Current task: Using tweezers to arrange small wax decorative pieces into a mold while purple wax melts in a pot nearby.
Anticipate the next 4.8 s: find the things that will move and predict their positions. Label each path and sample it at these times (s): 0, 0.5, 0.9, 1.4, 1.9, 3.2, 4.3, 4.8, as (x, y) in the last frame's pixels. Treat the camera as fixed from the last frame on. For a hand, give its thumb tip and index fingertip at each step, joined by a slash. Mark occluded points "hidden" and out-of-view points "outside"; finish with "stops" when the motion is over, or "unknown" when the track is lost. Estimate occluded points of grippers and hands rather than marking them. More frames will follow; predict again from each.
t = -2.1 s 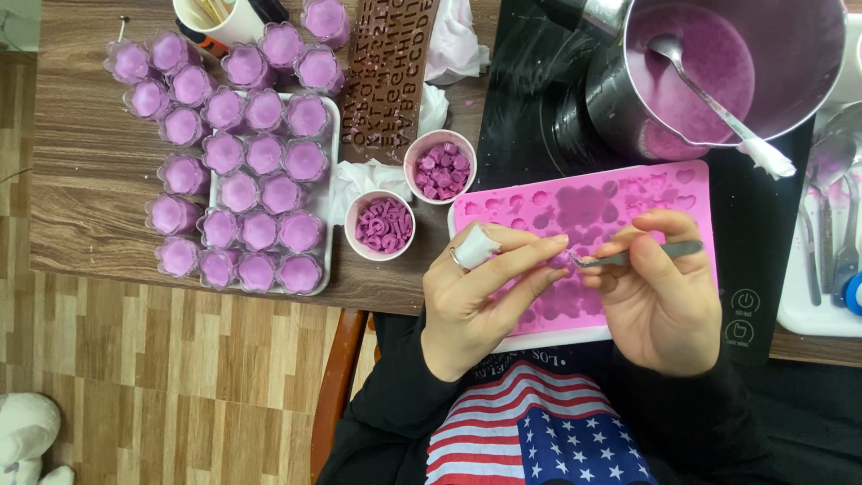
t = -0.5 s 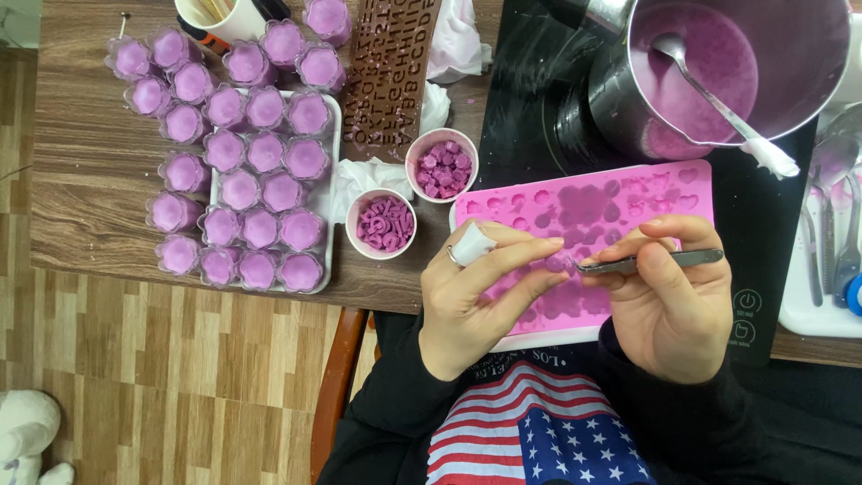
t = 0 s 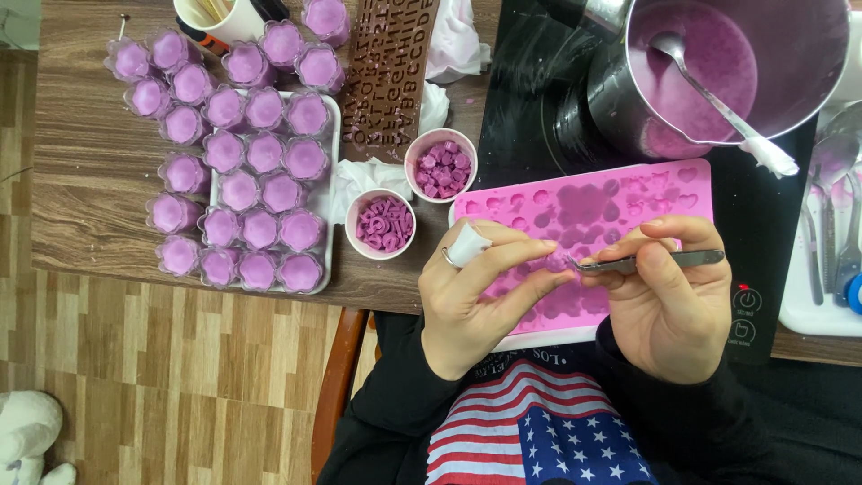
metal tweezers: (649, 261) (633, 254) (651, 265) (647, 266) (649, 267) (634, 244) (679, 257) (611, 278)
left hand: (565, 279)/(544, 245) (567, 276)/(542, 245) (563, 275)/(539, 244) (554, 280)/(541, 248) (554, 284)/(538, 252) (461, 226)/(442, 202) (533, 209)/(520, 193) (545, 226)/(513, 183)
right hand: (658, 251)/(650, 234) (647, 242)/(639, 226) (651, 254)/(653, 238) (643, 253)/(640, 242) (645, 256)/(646, 248) (615, 243)/(617, 215) (670, 239)/(642, 248) (570, 255)/(575, 228)

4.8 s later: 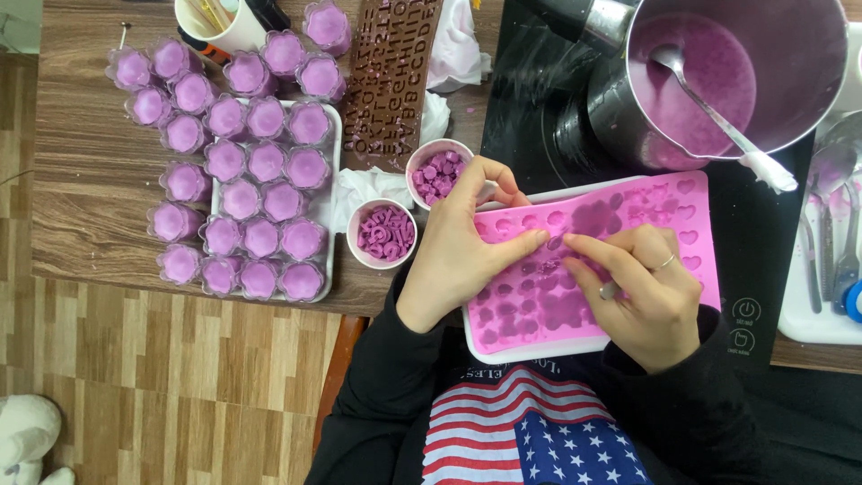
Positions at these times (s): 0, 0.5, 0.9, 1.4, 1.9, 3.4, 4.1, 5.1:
metal tweezers: (610, 287) (601, 291) (599, 295) (598, 305) (596, 310) (608, 322) (645, 330) (650, 324)
small purple wax piece: (555, 244) (555, 244) (555, 244) hidden hidden (561, 260) (599, 269) (571, 262)
left hand: (545, 235)/(513, 192) (548, 244)/(516, 184) (548, 247)/(513, 180) (544, 245)/(492, 165) (545, 246)/(495, 164) (547, 247)/(496, 167) (529, 231)/(523, 182) (552, 288)/(568, 255)
right hand: (569, 263)/(574, 237) (562, 267)/(566, 236) (560, 269)/(562, 238) (560, 273)/(560, 247) (563, 277)/(553, 252) (562, 271)/(573, 254) (585, 273)/(636, 262) (583, 276)/(605, 247)

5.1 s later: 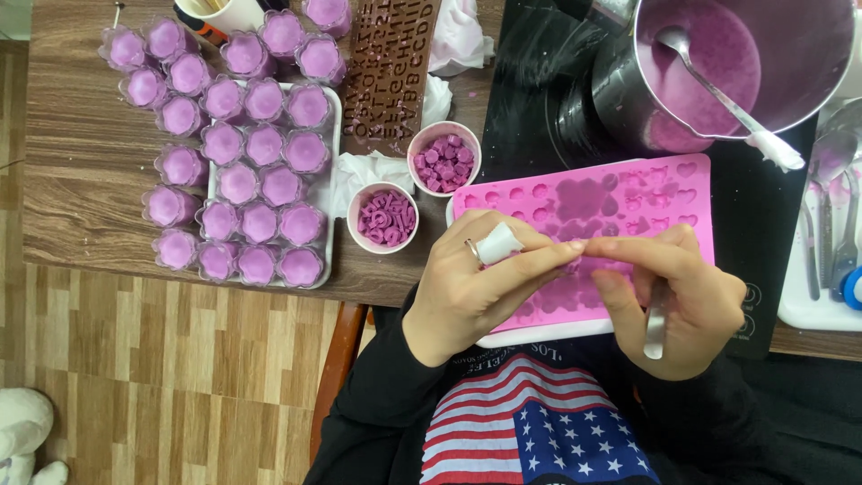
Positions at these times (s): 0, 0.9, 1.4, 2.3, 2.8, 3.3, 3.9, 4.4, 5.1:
metal tweezers: (657, 313) (663, 285) (617, 290) (645, 302) (731, 246) (780, 264) (735, 324) (708, 320) (714, 329)
pink silicone mold: (582, 245) (584, 245) (580, 244) (580, 244) (584, 245) (600, 246) (594, 187) (602, 193) (599, 197)
small purple wax piece: (578, 249) (602, 230) (552, 244) hidden hidden hidden hidden hidden hidden
left hand: (559, 277)/(576, 242) (532, 227)/(538, 200) (534, 259)/(549, 224) (454, 203)/(435, 175) (473, 220)/(463, 202) (479, 222)/(471, 206) (483, 244)/(467, 237) (502, 256)/(465, 223) (510, 243)/(496, 220)
right hand: (588, 265)/(612, 236) (592, 240)/(621, 214) (553, 253)/(566, 227) (585, 251)/(598, 230) (695, 210)/(719, 196) (720, 217)/(750, 165) (684, 251)/(710, 251) (661, 267)/(721, 237) (681, 234)/(690, 227)

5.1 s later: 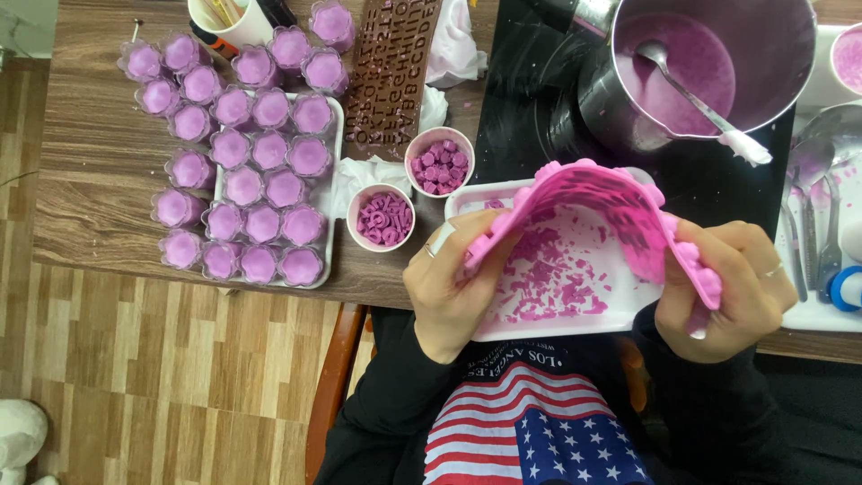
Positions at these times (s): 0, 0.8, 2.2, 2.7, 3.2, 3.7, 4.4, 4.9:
metal tweezers: (700, 321) (814, 343) (688, 232) (638, 263) (587, 293) (601, 285) (647, 283) (646, 268)
pink silicone mold: (590, 195) (636, 226) (573, 237) (577, 233) (581, 236) (582, 237) (572, 237) (572, 237)
small purple wax piece: hidden hidden hidden hidden (540, 237) (553, 232) (578, 251) (554, 258)
left hand: (507, 238)/(494, 215) (499, 239)/(478, 206) (500, 213)/(484, 182) (516, 235)/(481, 177) (526, 244)/(484, 177) (525, 242)/(486, 184) (562, 269)/(560, 237) (557, 272)/(555, 238)
right hand: (668, 232)/(676, 225) (769, 237)/(755, 221) (642, 204)/(681, 161) (630, 224)/(672, 182) (542, 256)/(545, 218) (554, 245)/(560, 224) (580, 265)/(587, 250) (634, 256)/(608, 245)

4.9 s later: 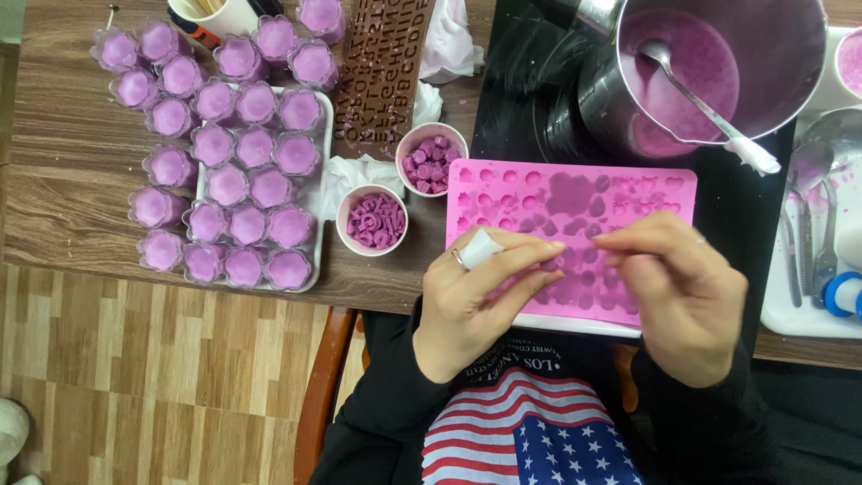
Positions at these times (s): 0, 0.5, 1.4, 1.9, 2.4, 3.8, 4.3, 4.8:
metal tweezers: (646, 272) (693, 267) (650, 268) (660, 269) (657, 270) (652, 268) (662, 275) (654, 269)
small purple wax piece: (554, 263) (553, 267) (565, 275) (569, 282) (567, 279) (556, 275) stops
left hand: (556, 277)/(555, 243) (555, 282)/(554, 249) (559, 284)/(563, 255) (567, 296)/(565, 264) (572, 293)/(566, 262) (565, 290)/(553, 258) (562, 293)/(550, 258) (570, 294)/(550, 266)
right hand: (635, 260)/(609, 248) (737, 260)/(668, 257) (625, 270)/(625, 260) (634, 271)/(636, 261) (632, 271)/(632, 259) (627, 270)/(627, 257) (626, 274)/(635, 268) (628, 270)/(631, 260)

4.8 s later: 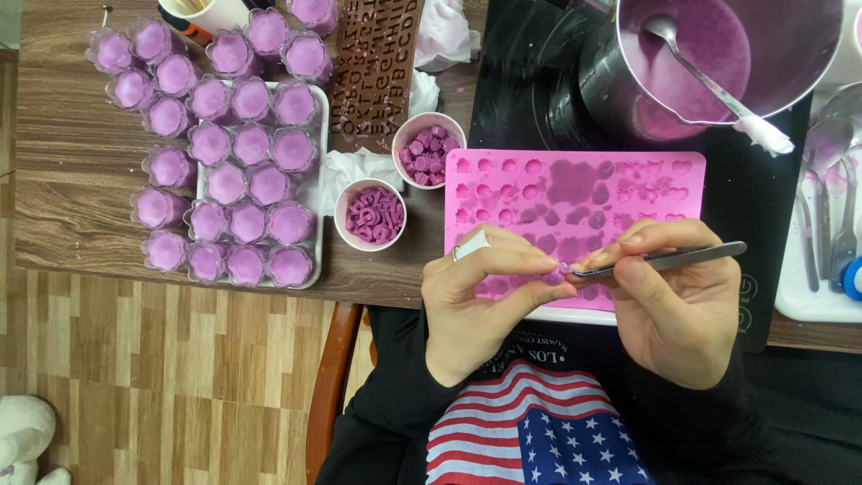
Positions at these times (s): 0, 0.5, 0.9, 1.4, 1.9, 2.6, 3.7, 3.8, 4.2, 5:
metal tweezers: (657, 261) (655, 259) (658, 255) (654, 257) (659, 258) (675, 257) (665, 255) (662, 253) (661, 254) (655, 247)
small purple wax piece: (556, 275) (557, 274) (556, 274) (556, 274) (558, 274) (545, 252) (558, 256) stops
left hand: (569, 289)/(546, 262) (567, 287)/(545, 265) (571, 289)/(542, 267) (571, 291)/(544, 264) (570, 292)/(549, 258) (548, 270)/(545, 224) (550, 278)/(536, 244) (553, 279)/(546, 246) (552, 275)/(553, 246) (552, 278)/(557, 247)
right hand: (630, 263)/(632, 253) (630, 260)/(629, 250) (633, 258)/(632, 245) (631, 260)/(630, 246) (632, 262)/(634, 249) (640, 254)/(647, 245) (633, 252)/(638, 245) (633, 251)/(638, 244) (636, 250)/(638, 242) (638, 248)/(637, 235)

